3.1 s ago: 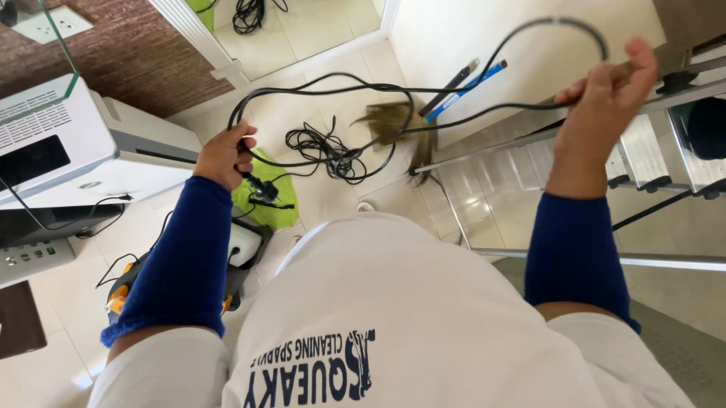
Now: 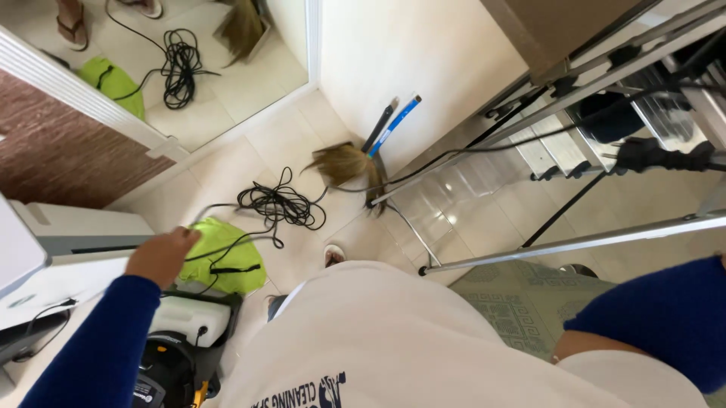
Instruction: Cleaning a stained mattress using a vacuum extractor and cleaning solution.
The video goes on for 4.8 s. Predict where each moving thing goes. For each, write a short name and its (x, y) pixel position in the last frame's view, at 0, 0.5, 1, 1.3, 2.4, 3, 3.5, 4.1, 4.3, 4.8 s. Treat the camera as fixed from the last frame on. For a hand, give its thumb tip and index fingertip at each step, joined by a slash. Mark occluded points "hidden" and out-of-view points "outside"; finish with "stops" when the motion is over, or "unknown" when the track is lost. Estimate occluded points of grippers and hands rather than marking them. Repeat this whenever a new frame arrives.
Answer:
black power cord with plug: (281, 204) (292, 203) (288, 205) (291, 205) (272, 199) (275, 204) (256, 194) (243, 207) (254, 203) (259, 192)
left hand: (184, 238)/(185, 235) (429, 245)/(437, 220) (283, 221)/(269, 229) (434, 254)/(438, 249) (108, 192)/(120, 184) (160, 275)/(140, 271) (150, 193)/(162, 193) (97, 190)/(124, 180) (103, 196)/(127, 186) (26, 156)/(16, 163)

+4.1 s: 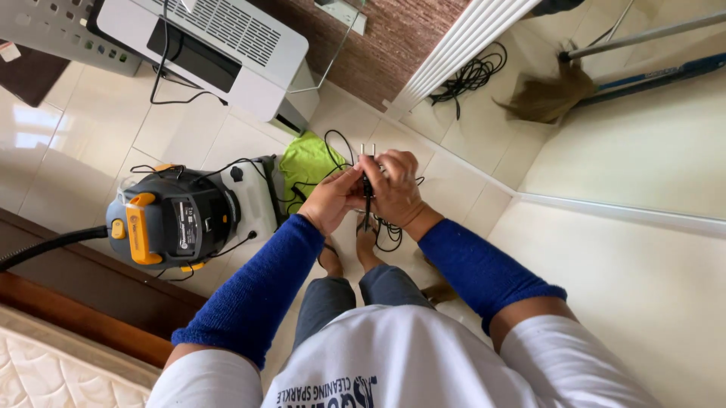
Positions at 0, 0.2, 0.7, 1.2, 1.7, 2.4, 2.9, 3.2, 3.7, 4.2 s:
black power cord with plug: (369, 195) (374, 192) (386, 192) (384, 194) (384, 192) (386, 210) stops
black and yellow vacuum extractor: (170, 221) (170, 221) (170, 221) (170, 221) (170, 221) (170, 221) (170, 221) (164, 218) (190, 231) (194, 237)
left hand: (351, 166)/(369, 175) (340, 140)/(357, 150) (346, 52)/(334, 45) (345, 43)/(333, 39) (348, 34)/(337, 34) (306, 309)/(284, 290) outside outside outside outside
right hand: (344, 202)/(362, 159) (384, 187)/(425, 146) (435, 253)/(462, 235) (435, 250)/(459, 235) (436, 268)/(460, 254) (392, 216)/(397, 196) (202, 225)/(211, 204) (146, 211)/(169, 188) (201, 231)/(210, 194) (203, 237)/(207, 204)

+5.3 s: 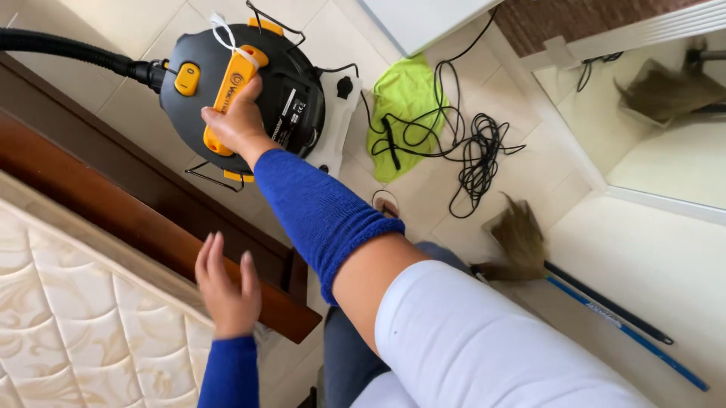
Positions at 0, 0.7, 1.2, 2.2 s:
black and yellow vacuum extractor: (242, 100) (307, 146) (377, 175) (363, 177)
left hand: (246, 255)/(218, 236) outside outside outside
right hand: (205, 107)/(259, 74) (306, 143)/(318, 117) (390, 187)/(393, 157) (353, 197)/(375, 164)

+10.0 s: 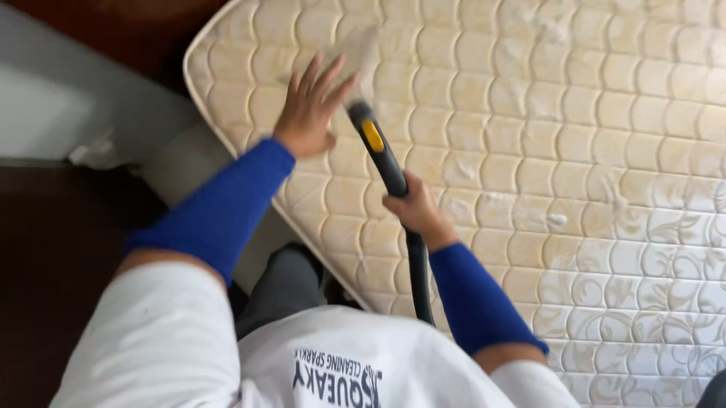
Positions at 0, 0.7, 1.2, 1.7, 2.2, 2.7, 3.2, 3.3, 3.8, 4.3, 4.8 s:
black vacuum hose with clear nozzle: (383, 159) (270, 99) (274, 100) (314, 9) (341, 9) outside outside outside (250, 40) (266, 94) (304, 141)
left hand: (332, 140)/(355, 88) (258, 76)/(266, 70) (259, 84)/(267, 76) (221, 93)/(210, 39) (236, 115)/(231, 70) (247, 24)/outside (230, 15)/outside (231, 14)/outside (223, 37)/(230, 16) (229, 81)/(242, 63) (261, 131)/(281, 109)
right hand: (386, 204)/(390, 191) (254, 103)/(275, 100) (258, 95)/(275, 93) outside/(321, 23) outside/(347, 14) outside outside/(267, 4) outside/(263, 2) (238, 29)/(254, 54) (251, 95)/(269, 97) (295, 144)/(311, 140)

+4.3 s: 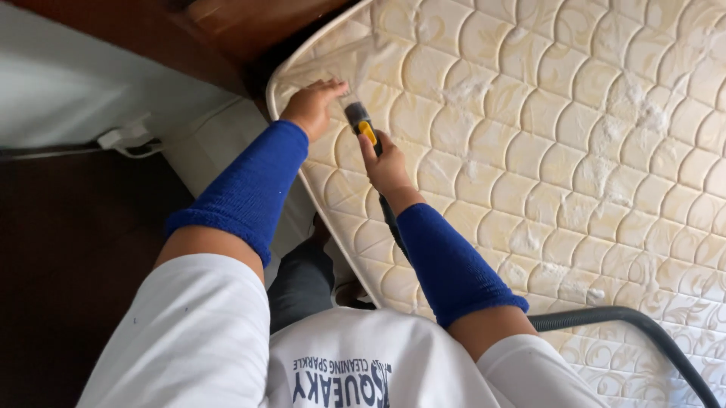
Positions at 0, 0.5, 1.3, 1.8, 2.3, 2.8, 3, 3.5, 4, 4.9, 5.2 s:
black vacuum hose with clear nozzle: (365, 130) (395, 187) (455, 312) (482, 344) (483, 273) (348, 160) (359, 222) (430, 354) outside (424, 203) (417, 84)
left hand: (323, 102)/(343, 85) (348, 165)/(375, 145) (412, 287)/(438, 272) (447, 322)/(462, 305) (460, 242)/(472, 205) (341, 134)/(337, 98) (352, 190)/(356, 150) (419, 323)/(423, 286) (471, 401)/(477, 362) (418, 180)/(410, 135) (397, 69)/(387, 31)
right hand: (358, 138)/(368, 134) (393, 197)/(401, 186) (456, 325)/(461, 308) (482, 357)/(484, 343) (486, 288)/(487, 276) (353, 179)/(363, 169) (363, 239)/(374, 224) (439, 375)/(444, 355) outside (435, 233)/(446, 219) (424, 101)/(430, 102)

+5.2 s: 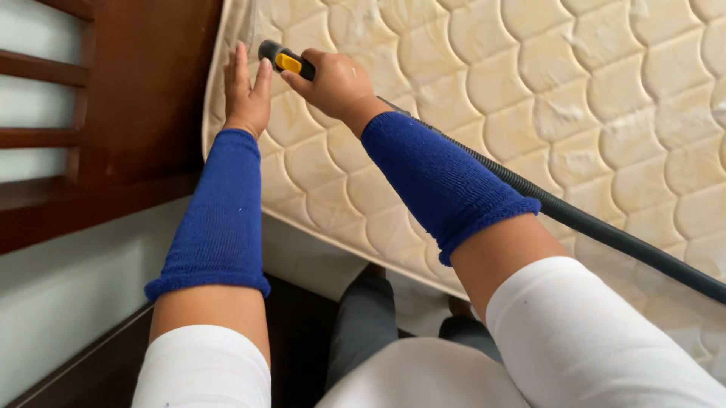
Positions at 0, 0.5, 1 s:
black vacuum hose with clear nozzle: (288, 62) (406, 58) (624, 148)
left hand: (269, 64)/(239, 41) (374, 72)/(350, 38) (548, 160)/(561, 116)
right hand: (287, 75)/(305, 69) (411, 67)/(419, 62) (641, 160)/(636, 147)

